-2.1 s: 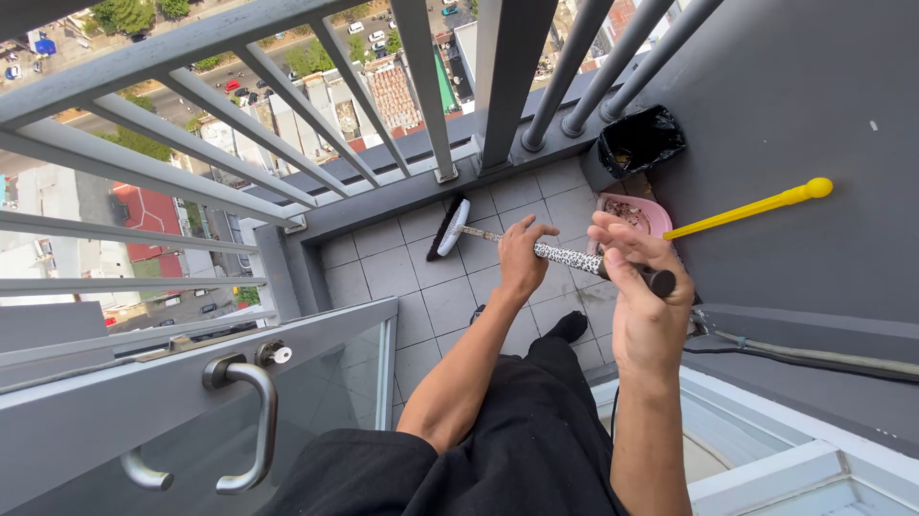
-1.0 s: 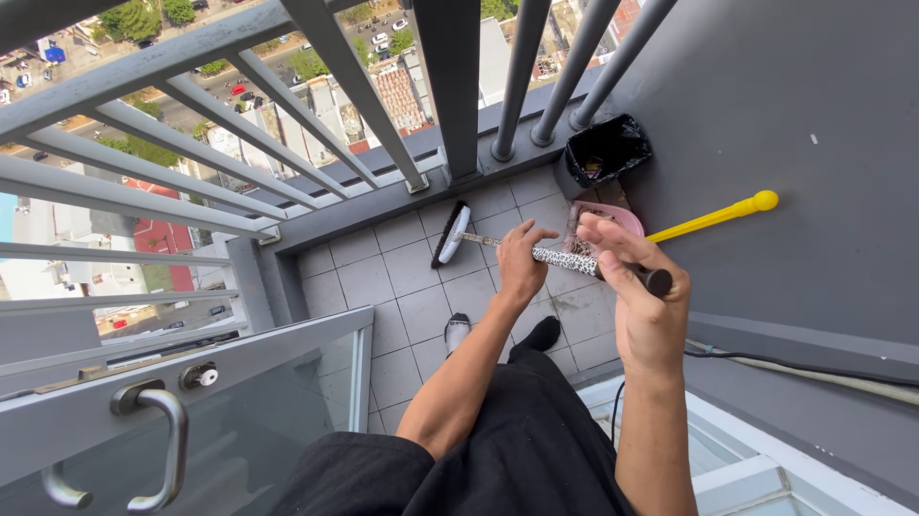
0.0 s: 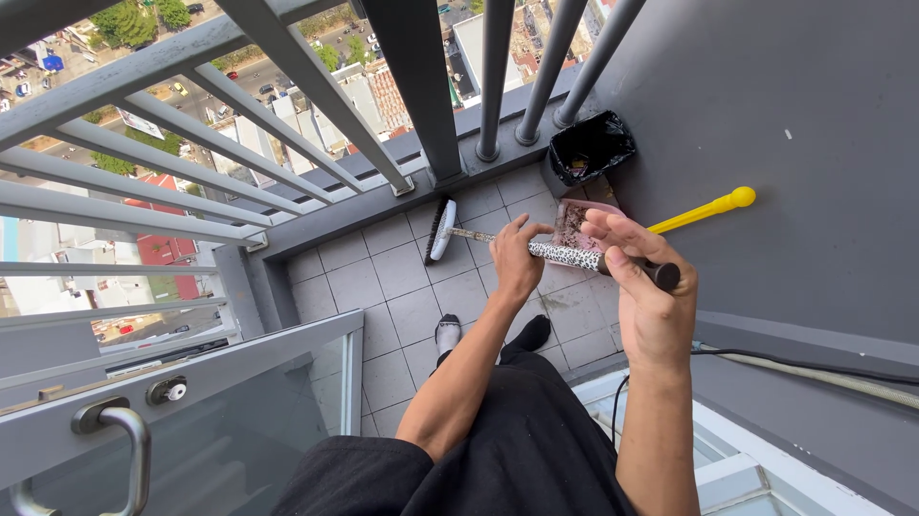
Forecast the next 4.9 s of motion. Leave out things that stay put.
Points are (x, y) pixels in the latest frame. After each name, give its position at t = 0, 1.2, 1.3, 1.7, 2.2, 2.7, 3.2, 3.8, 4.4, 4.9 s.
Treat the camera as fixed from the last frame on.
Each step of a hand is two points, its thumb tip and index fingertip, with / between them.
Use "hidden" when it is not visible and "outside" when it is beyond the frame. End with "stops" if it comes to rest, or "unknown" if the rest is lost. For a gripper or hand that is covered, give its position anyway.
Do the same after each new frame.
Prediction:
broom with black-and-white patterned handle: (550, 252) (579, 239) (580, 237) (612, 238) (668, 243) (689, 247) (659, 244) (676, 258) (684, 258) (657, 256)
left hand: (534, 255)/(550, 230) (551, 244)/(563, 218) (551, 244)/(561, 217) (587, 248)/(589, 217) (638, 245)/(646, 221) (664, 248)/(669, 230) (622, 246)/(634, 224) (647, 258)/(663, 241) (655, 260)/(674, 243) (619, 257)/(632, 234)
right hand: (611, 255)/(614, 221) (647, 232)/(647, 203) (651, 229)/(647, 204) (680, 234)/(676, 205) (755, 231)/(754, 198) (810, 239)/(824, 215) (763, 243)/(764, 224) (767, 254)/(783, 223) (818, 258)/(848, 230) (786, 252)/(800, 225)

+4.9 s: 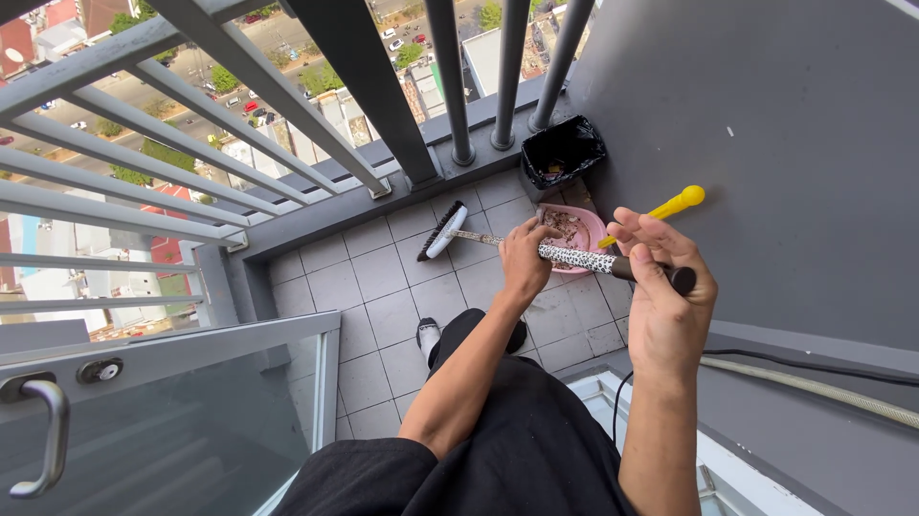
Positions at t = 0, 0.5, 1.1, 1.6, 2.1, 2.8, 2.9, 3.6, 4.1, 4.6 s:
broom with black-and-white patterned handle: (560, 255) (561, 258) (570, 253) (480, 251) (422, 248) (395, 232) (379, 228) (311, 253) (319, 254) (298, 263)
left hand: (548, 258)/(558, 236) (547, 256)/(557, 237) (571, 254)/(577, 231) (476, 253)/(488, 230) (437, 239)/(441, 227) (430, 241)/(438, 213) (417, 239)/(423, 211) (346, 258)/(349, 231) (371, 238)/(372, 227) (361, 257)/(366, 233)
right hand: (639, 249)/(646, 222) (619, 254)/(621, 231) (629, 250)/(639, 226) (516, 239)/(512, 215) (414, 236)/(407, 213) (337, 207)/(324, 179) (317, 201)/(305, 174) (266, 234)/(260, 197) (239, 255)/(221, 206) (200, 258)/(171, 216)

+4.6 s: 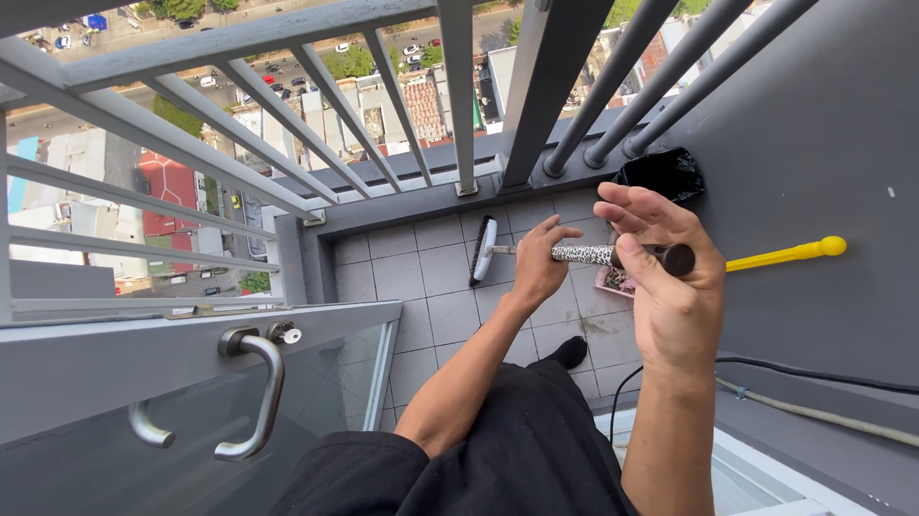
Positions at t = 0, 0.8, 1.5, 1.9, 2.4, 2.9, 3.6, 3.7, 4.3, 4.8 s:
broom with black-and-white patterned handle: (572, 254) (487, 273) (532, 267) (507, 264) (504, 270) (533, 266) (495, 270) (503, 272) (516, 270) (503, 266)
left hand: (562, 255)/(578, 233) (486, 262)/(493, 248) (536, 254)/(545, 240) (499, 264)/(510, 241) (500, 261)/(506, 245) (532, 269)/(545, 245) (494, 271)/(500, 250) (500, 269)/(508, 251) (505, 270)/(517, 247) (500, 253)/(500, 244)
right hand: (622, 239)/(633, 195) (524, 274)/(520, 240) (566, 269)/(565, 242) (563, 257)/(559, 235) (540, 267)/(535, 243) (579, 268)/(581, 241) (537, 274)/(533, 250) (539, 276)/(535, 249) (577, 268)/(571, 241) (550, 265)/(549, 238)

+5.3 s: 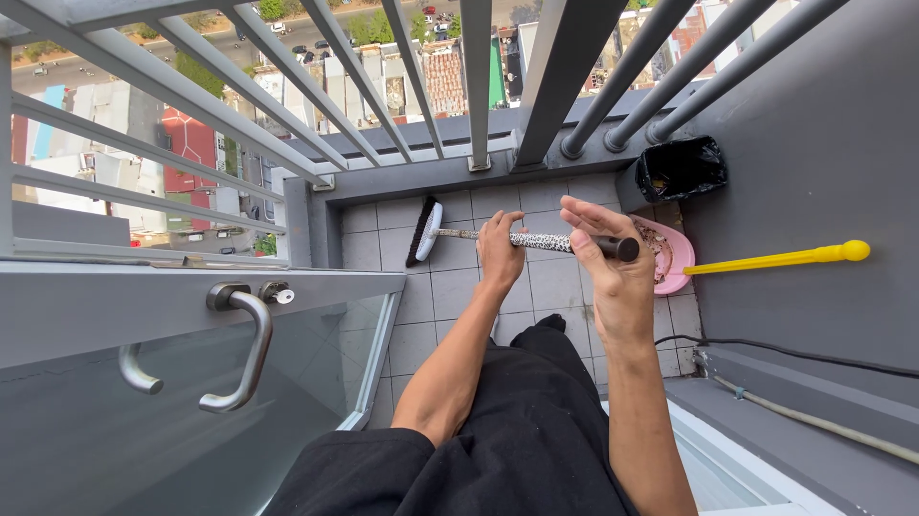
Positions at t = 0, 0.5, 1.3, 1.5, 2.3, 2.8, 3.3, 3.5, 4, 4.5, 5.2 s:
broom with black-and-white patterned handle: (530, 241) (597, 233) (732, 238) (763, 247) (809, 258) (730, 255) (764, 260) (785, 264) (736, 239) (734, 247) (743, 260)
left hand: (526, 230)/(521, 216) (582, 224)/(578, 210) (701, 234)/(700, 222) (719, 252)/(727, 231) (738, 262)/(771, 241) (666, 256)/(691, 235) (704, 265)/(732, 243) (720, 272)/(750, 253) (676, 243)/(704, 225) (684, 254)/(708, 238) (702, 270)/(719, 251)
right hand: (574, 235)/(579, 206) (661, 223)/(668, 194) (831, 231)/(858, 194) (872, 239)/(902, 205) outside (873, 260)/(893, 245) (896, 259)/(912, 250) outside (863, 246)/(881, 233) (851, 241)/(871, 223) (884, 270)/(891, 262)

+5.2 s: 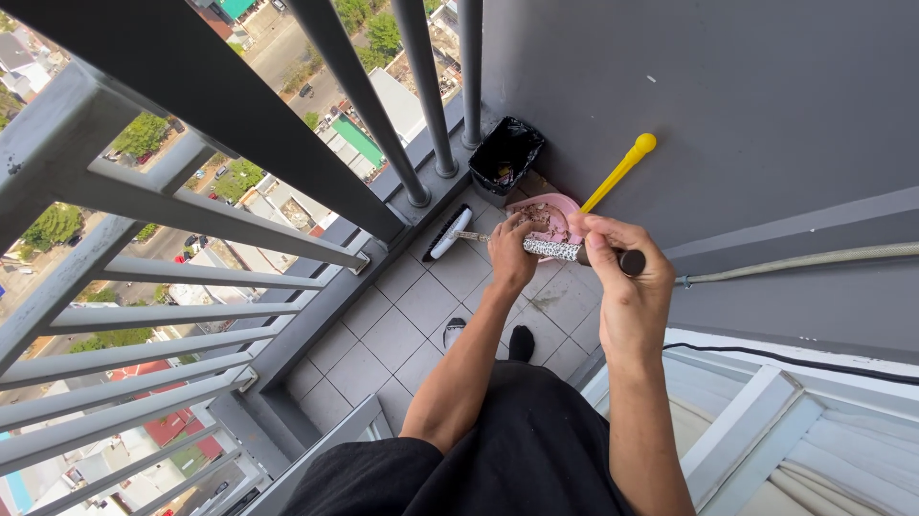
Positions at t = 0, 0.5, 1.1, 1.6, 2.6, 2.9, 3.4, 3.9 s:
broom with black-and-white patterned handle: (541, 248) (573, 262) (628, 265) (643, 266) (626, 243) (586, 249) (596, 245) (603, 236)
left hand: (546, 250)/(543, 228) (559, 266)/(573, 244) (603, 270)/(625, 250) (610, 275)/(626, 252) (598, 247)/(606, 222) (557, 256)/(560, 230) (570, 249)/(572, 221) (580, 240)/(584, 214)
right hand: (592, 234)/(590, 224) (628, 247)/(628, 234) (718, 254)/(728, 236) (738, 252)/(746, 236) (744, 219)/(749, 189) (679, 221)/(675, 194) (670, 223)/(662, 187) (690, 205)/(686, 170)

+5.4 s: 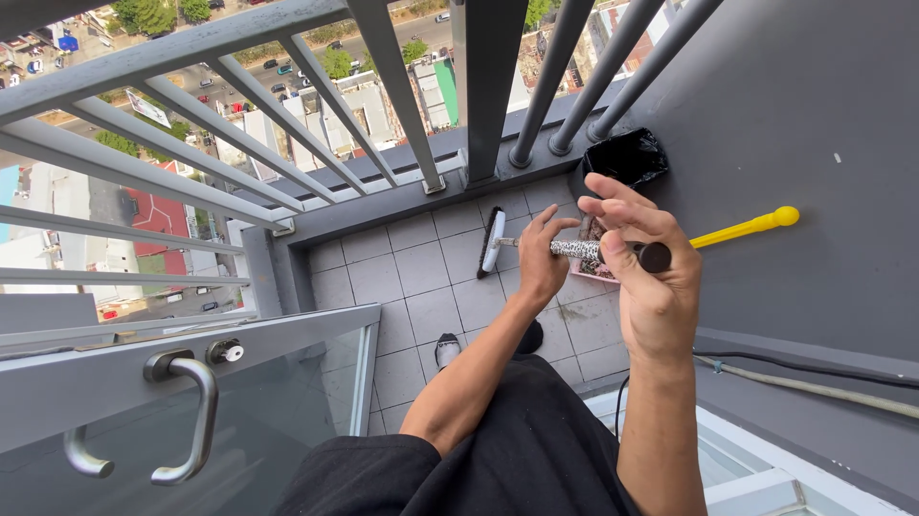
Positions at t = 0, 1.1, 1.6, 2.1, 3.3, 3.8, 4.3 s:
broom with black-and-white patterned handle: (567, 248) (423, 285) (425, 283) (449, 282) (397, 304) (406, 315) (387, 314)
left hand: (556, 253)/(575, 224) (431, 284)/(437, 258) (440, 270)/(446, 253) (470, 276)/(479, 249) (416, 296)/(421, 273) (439, 289)/(444, 273) (419, 299)/(425, 275)
right hand: (607, 236)/(609, 209) (463, 283)/(463, 239) (432, 289)/(429, 249) (428, 293)/(420, 261) (399, 315)/(392, 291) (376, 345)/(365, 323) (378, 339)/(367, 321)

